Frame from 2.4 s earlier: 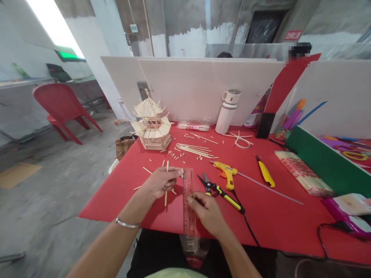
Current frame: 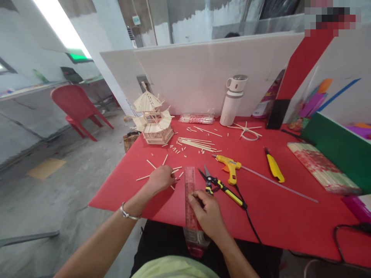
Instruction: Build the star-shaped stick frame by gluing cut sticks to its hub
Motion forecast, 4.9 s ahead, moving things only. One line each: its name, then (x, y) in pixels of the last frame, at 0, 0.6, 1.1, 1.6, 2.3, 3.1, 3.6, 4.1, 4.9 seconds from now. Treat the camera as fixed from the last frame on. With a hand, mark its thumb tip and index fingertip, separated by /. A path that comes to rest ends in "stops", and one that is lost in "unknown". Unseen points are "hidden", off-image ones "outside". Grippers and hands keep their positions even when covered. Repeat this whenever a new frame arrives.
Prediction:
clear plastic ruler: (191, 204) (190, 204) (188, 206) (185, 207) (185, 208) (184, 208) (186, 210) (189, 212) (178, 202)
long wooden stick: hidden (160, 177) (162, 179) (160, 180) (161, 180) (162, 181) (161, 181) (164, 183) (168, 185)
left hand: (175, 180)/(173, 182) (178, 172)/(177, 170) (180, 173)/(179, 171) (177, 173)/(178, 172) (178, 173)/(178, 172) (179, 173)/(179, 172) (179, 174)/(178, 173) (179, 173)/(175, 175) (178, 170)/(179, 172)
right hand: (191, 196)/(191, 204) (190, 196)/(192, 206) (186, 197)/(189, 207) (184, 198)/(188, 209) (185, 198)/(189, 209) (184, 199)/(188, 210) (186, 199)/(189, 210) (187, 200)/(187, 206) (177, 195)/(178, 202)

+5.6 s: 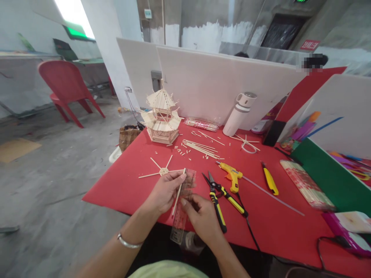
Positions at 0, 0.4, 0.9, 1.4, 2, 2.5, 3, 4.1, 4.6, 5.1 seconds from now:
clear plastic ruler: (183, 206) (183, 208) (185, 209) (185, 209) (186, 209) (186, 209) (186, 209) (193, 210) stops
yellow and black cutting pliers: (218, 192) (218, 192) (218, 192) (218, 192) (218, 192) (218, 192) (218, 192) (219, 193) (204, 197) (204, 198)
long wooden stick: (179, 192) (179, 193) (181, 194) (182, 194) (183, 194) (184, 194) (185, 194) (182, 183) stops
left hand: (189, 176)/(189, 175) (188, 177)/(190, 175) (188, 178)/(192, 175) (190, 178)/(193, 176) (191, 180)/(193, 177) (193, 181)/(195, 177) (193, 182)/(195, 178) (190, 180)/(186, 160) (193, 176)/(185, 158) (191, 179)/(182, 156)
right hand: (183, 200)/(180, 205) (184, 201)/(182, 208) (186, 201)/(185, 210) (187, 201)/(186, 211) (187, 201)/(187, 211) (188, 201)/(189, 211) (188, 202)/(189, 211) (215, 206)/(229, 191) (207, 220)/(207, 193) (207, 221)/(202, 196)

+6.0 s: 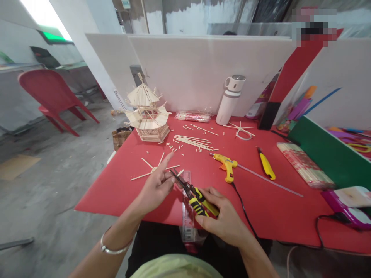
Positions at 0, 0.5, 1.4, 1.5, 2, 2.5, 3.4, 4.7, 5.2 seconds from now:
yellow and black cutting pliers: (194, 195) (196, 193) (197, 193) (200, 190) (207, 189) (209, 191) (198, 182) (192, 181) (190, 184)
long wooden stick: (171, 181) (173, 179) (178, 179) (183, 177) (189, 175) (191, 177) (181, 172) (175, 172) (166, 169)
left hand: (178, 177)/(170, 154) (178, 176)/(175, 184) (184, 178)/(178, 191) (188, 176)/(182, 189) (193, 173)/(187, 185) (196, 177)/(195, 183) (184, 170)/(184, 177) (184, 172)/(176, 182) (173, 166)/(168, 177)
right hand: (201, 217)/(194, 202) (200, 216)/(195, 194) (201, 215)/(192, 190) (203, 210)/(196, 185) (202, 202)/(202, 179) (205, 206)/(200, 189) (199, 197)/(194, 182) (195, 193)/(191, 181) unknown

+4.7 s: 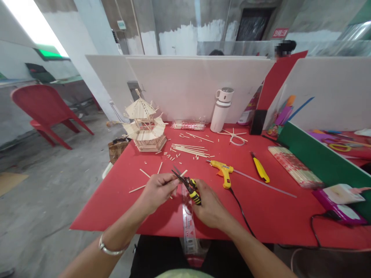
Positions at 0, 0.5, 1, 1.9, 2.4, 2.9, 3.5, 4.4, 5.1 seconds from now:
yellow and black cutting pliers: (192, 189) (191, 192) (190, 195) (186, 205) (205, 194) (209, 192) (205, 194) (203, 193) (206, 197)
long wooden stick: (175, 181) (166, 178) (165, 180) (159, 183) (161, 185) hidden hidden hidden (181, 209)
short wooden stick piece: hidden hidden hidden hidden hidden (179, 184) (179, 184) (179, 178) (189, 193)
left hand: (183, 181)/(176, 192) (173, 175)/(169, 186) (172, 178)/(167, 190) (169, 179)/(169, 188) (168, 183)/(170, 189) (175, 187)/(176, 193) (175, 194)/(175, 195) (176, 178)/(175, 183) (188, 198)/(187, 202)

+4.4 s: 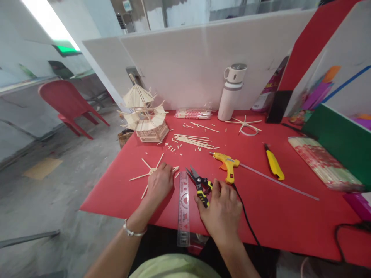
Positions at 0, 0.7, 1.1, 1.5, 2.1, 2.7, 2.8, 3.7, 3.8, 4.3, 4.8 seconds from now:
long wooden stick: hidden (169, 205) (168, 210) (167, 212) (167, 211) (164, 206) (163, 204) (162, 167) stops
short wooden stick piece: (176, 170) (178, 189) (177, 193) (175, 197) (174, 197) (172, 194) (171, 191) (170, 157) (170, 157) (170, 159) (171, 159)
left hand: (172, 170)/(172, 175) (177, 194)/(177, 198) (176, 200)/(181, 200) (175, 200)/(182, 204) (173, 196)/(178, 213) (173, 197)/(174, 206) (171, 194)/(172, 204) (170, 159)/(170, 168) (171, 158)/(170, 168) (170, 159)/(171, 170) (171, 161)/(173, 170)
right hand: (201, 194)/(214, 181) (180, 194)/(187, 170) (180, 196)/(183, 176) (182, 198)/(180, 179) (181, 200)/(178, 183) (177, 201)/(182, 181) (174, 197)/(175, 188) (172, 158)/(172, 154) (173, 158)/(172, 154) (174, 159)/(175, 157) (176, 159)/(176, 156)

